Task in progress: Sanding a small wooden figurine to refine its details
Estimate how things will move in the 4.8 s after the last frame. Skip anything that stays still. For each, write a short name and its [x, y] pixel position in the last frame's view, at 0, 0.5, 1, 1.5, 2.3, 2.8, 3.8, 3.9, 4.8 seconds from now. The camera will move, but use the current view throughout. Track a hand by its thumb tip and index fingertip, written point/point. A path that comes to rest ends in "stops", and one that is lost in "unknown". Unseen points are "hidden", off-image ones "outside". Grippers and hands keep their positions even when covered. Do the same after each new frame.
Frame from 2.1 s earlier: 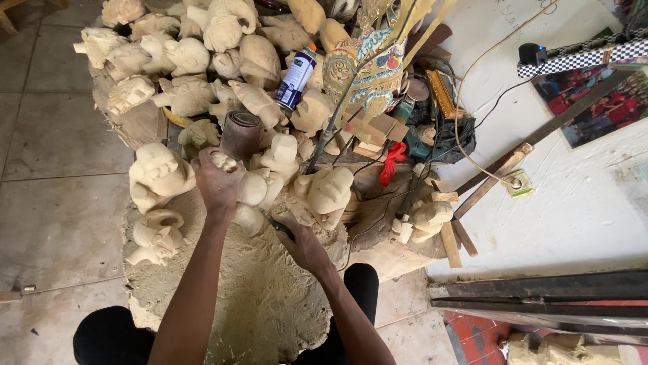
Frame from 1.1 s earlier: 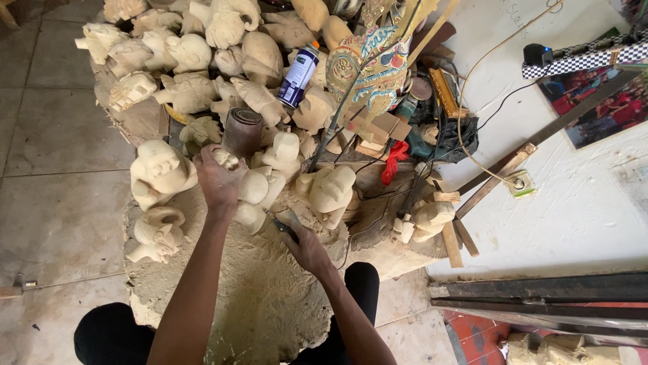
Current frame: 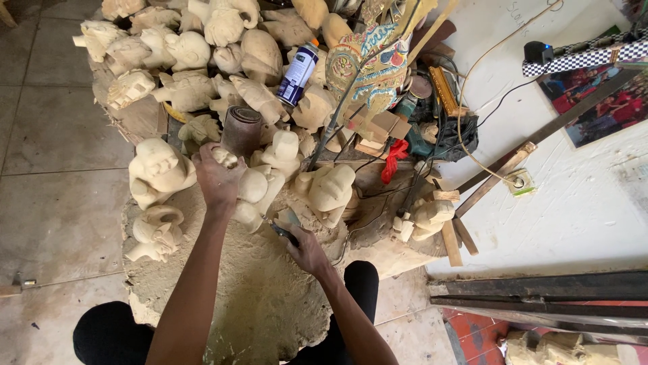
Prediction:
black handheld rotary sanding tool: [285, 233] [285, 222] [281, 220] [281, 225] [283, 227] [286, 220] stops
right hand: [286, 240]/[277, 228] [282, 232]/[279, 216] [277, 229]/[276, 216] [282, 233]/[274, 219] [278, 235]/[274, 222] [284, 230]/[282, 216] [281, 224]/[280, 210] [279, 224]/[279, 208] [277, 222]/[275, 213]

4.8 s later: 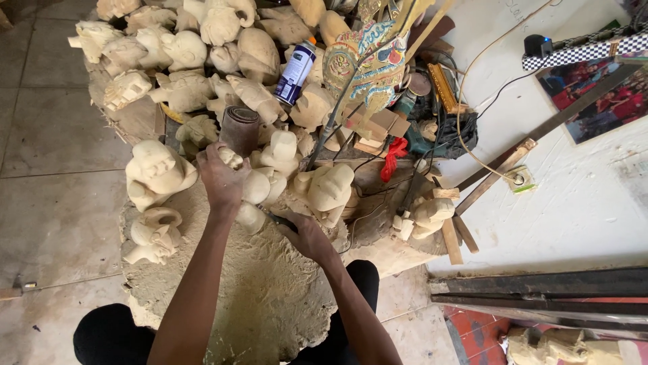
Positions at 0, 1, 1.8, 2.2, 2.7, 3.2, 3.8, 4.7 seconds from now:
black handheld rotary sanding tool: [283, 222] [287, 218] [293, 214] [287, 207] [286, 227] [286, 225] [286, 225] [283, 230]
right hand: [275, 225]/[273, 215] [276, 223]/[279, 216] [281, 217]/[281, 206] [283, 213]/[283, 200] [279, 228]/[279, 217] [279, 227]/[278, 217] [274, 230]/[273, 220] [277, 237]/[271, 224]

